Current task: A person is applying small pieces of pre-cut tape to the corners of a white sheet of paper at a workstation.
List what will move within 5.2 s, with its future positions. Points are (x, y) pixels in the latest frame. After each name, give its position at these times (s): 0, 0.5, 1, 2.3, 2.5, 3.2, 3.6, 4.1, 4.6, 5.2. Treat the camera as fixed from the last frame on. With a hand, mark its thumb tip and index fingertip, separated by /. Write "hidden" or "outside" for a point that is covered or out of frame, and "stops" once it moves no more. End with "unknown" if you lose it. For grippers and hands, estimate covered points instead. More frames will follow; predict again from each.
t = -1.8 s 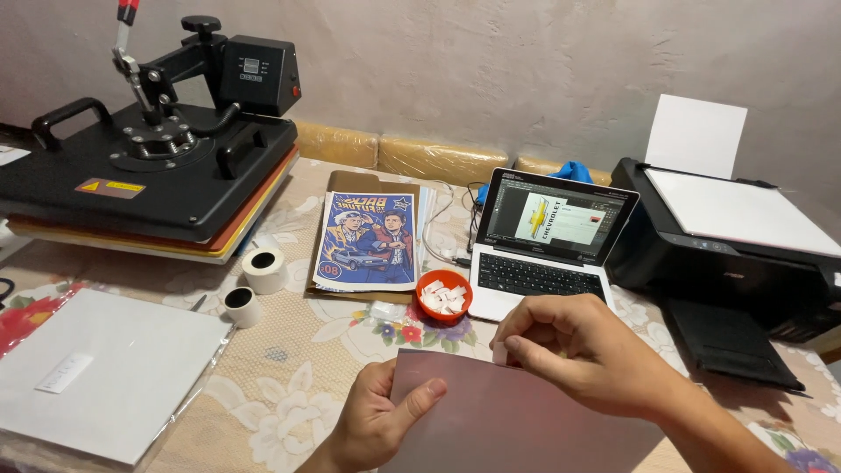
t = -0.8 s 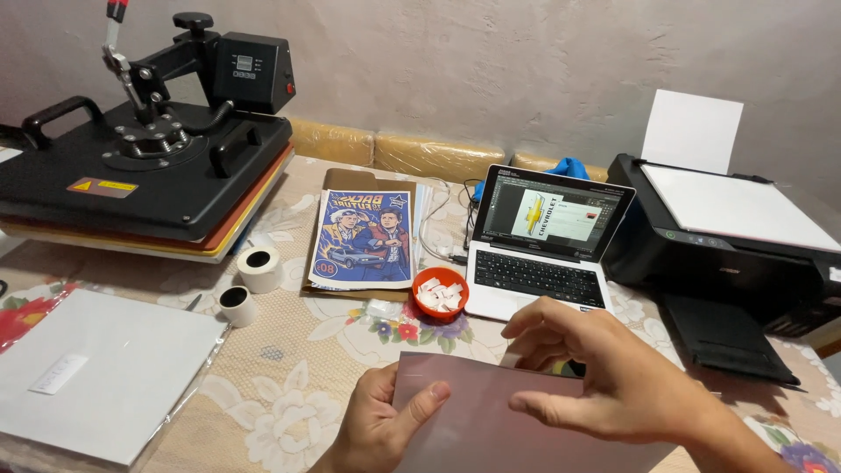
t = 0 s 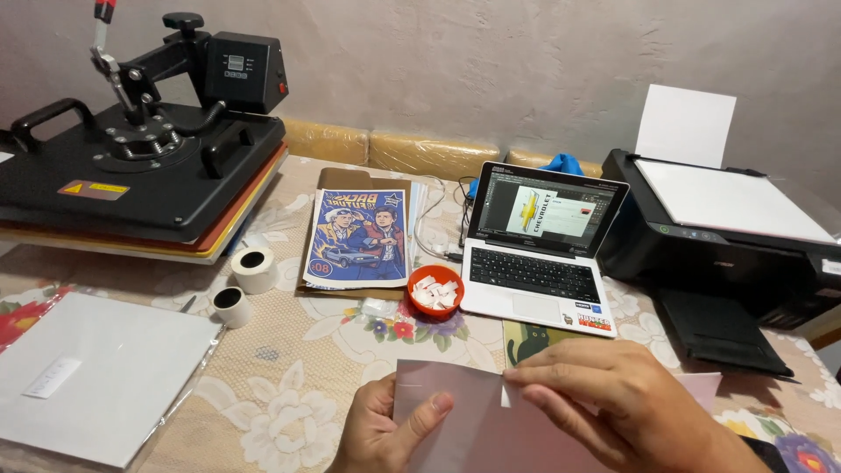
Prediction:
white sheet of paper: (526, 434) (528, 438) (516, 433) (510, 353) (515, 358) (526, 391) (530, 397) (487, 392) (489, 404) (461, 390)
left hand: (445, 397)/(460, 384) (455, 406)/(464, 403) (462, 402)/(473, 392) (441, 371)/(439, 351) (438, 368)/(434, 349) (441, 339)/(450, 365) (439, 356)/(442, 367) (385, 321)/(386, 349) (396, 312)/(401, 334) (387, 294)/(395, 307)
right hand: (531, 395)/(505, 384) (514, 404)/(516, 380) (524, 378)/(523, 389) (591, 302)/(579, 296) (606, 313)/(602, 310) (617, 309)/(612, 303) (631, 316)/(627, 316) (582, 386)/(574, 351) (601, 351)/(586, 357) (546, 385)/(545, 361)

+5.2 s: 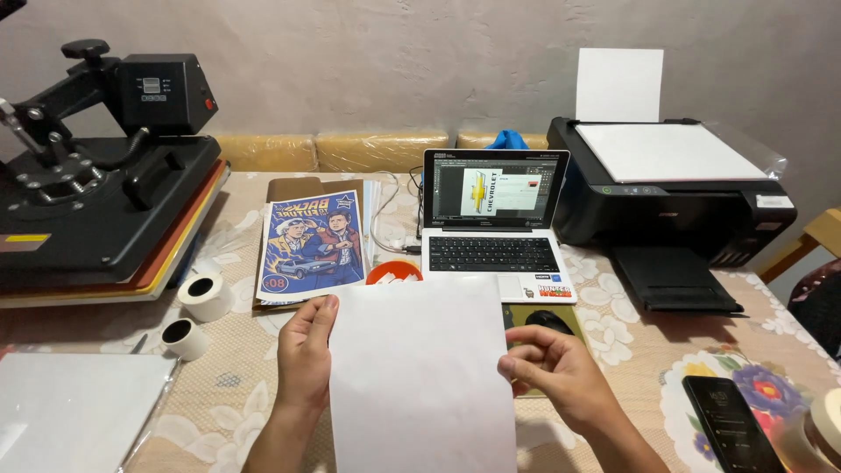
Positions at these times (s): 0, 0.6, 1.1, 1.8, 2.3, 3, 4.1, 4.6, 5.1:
white sheet of paper: (420, 384) (408, 387) (411, 367) (392, 354) (383, 333) (382, 350) (394, 422) stops
left hand: (333, 301)/(343, 313) (318, 293)/(329, 306) (338, 316)/(343, 306) (322, 316)/(327, 296) (307, 302)/(309, 279) (310, 370)/(297, 351) unknown
right hand: (505, 364)/(503, 340) (491, 380)/(493, 359) (481, 391)/(476, 375) (477, 426)/(476, 362) (479, 416)/(473, 361) (473, 408)/(473, 392) (484, 393)/(479, 372) (422, 306)/(420, 295) (411, 285)/(414, 289)

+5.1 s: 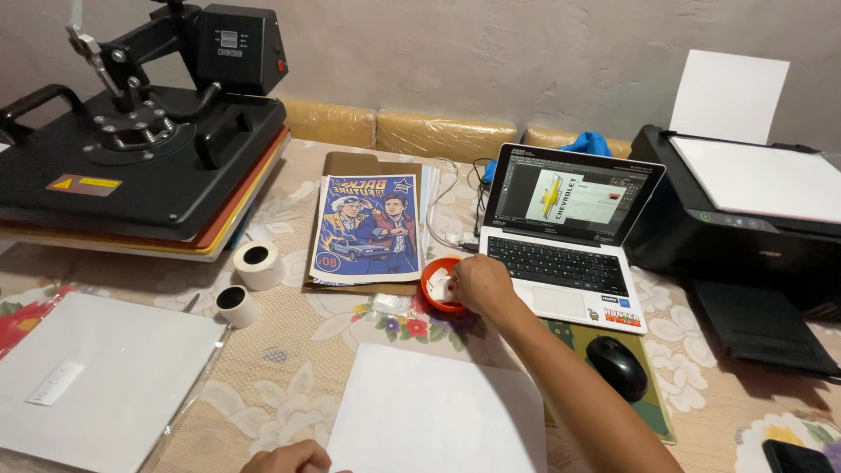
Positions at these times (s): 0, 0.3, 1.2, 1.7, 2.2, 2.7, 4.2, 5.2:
small piece of white tape: hidden hidden hidden hidden (461, 316) (461, 324) (464, 337) (488, 340)
left hand: (356, 472)/outside (425, 420)/(402, 403) (473, 382)/(455, 356) (469, 339)/(456, 323) (463, 324)/(465, 327) (461, 331)/(466, 331) (464, 342)/(466, 347) (460, 353)/(469, 348)
right hand: (464, 283)/(466, 289) (461, 277)/(466, 282) (462, 279)/(460, 280) (466, 280)/(462, 280) (472, 326)/(466, 317) (472, 340)/(464, 327) (470, 352)/(465, 337) (501, 342)/(493, 334)

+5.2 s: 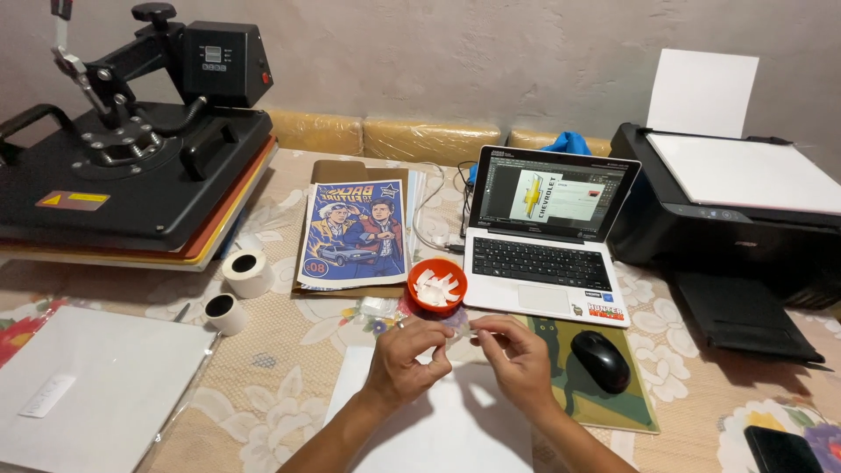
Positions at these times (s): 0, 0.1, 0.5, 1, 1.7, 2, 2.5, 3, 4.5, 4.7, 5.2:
small piece of white tape: (468, 334) (487, 334) (527, 363) (517, 380) (530, 362) (541, 357) (543, 355) (526, 347) (508, 358) stops
left hand: (441, 347)/(449, 342) (438, 347)/(447, 340) (443, 331)/(443, 322) (430, 241)/(427, 249) (484, 415)/(477, 366) (488, 422)/(480, 367) (485, 425)/(479, 360) (488, 395)/(495, 363) (503, 375)/(498, 360) stops
right hand: (481, 335)/(473, 328) (501, 334)/(492, 327) (543, 360)/(535, 350) (527, 376)/(523, 374) (541, 362)/(537, 346) (553, 349)/(537, 362) (547, 351)/(533, 370) (535, 341)/(533, 333) (510, 347)/(496, 340) (517, 377)/(498, 352) (507, 378)/(504, 367)

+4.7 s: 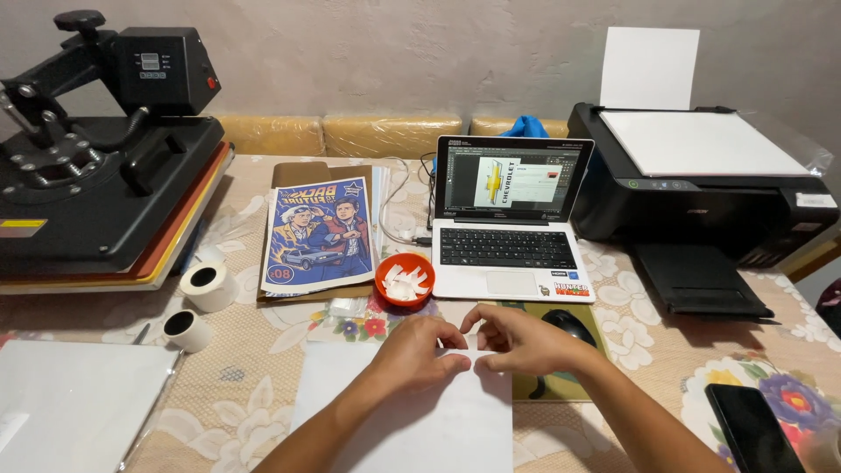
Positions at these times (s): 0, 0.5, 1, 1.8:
right hand: (483, 363)/(463, 340) (474, 364)/(471, 354) (471, 338)/(470, 342) (473, 373)/(469, 342)

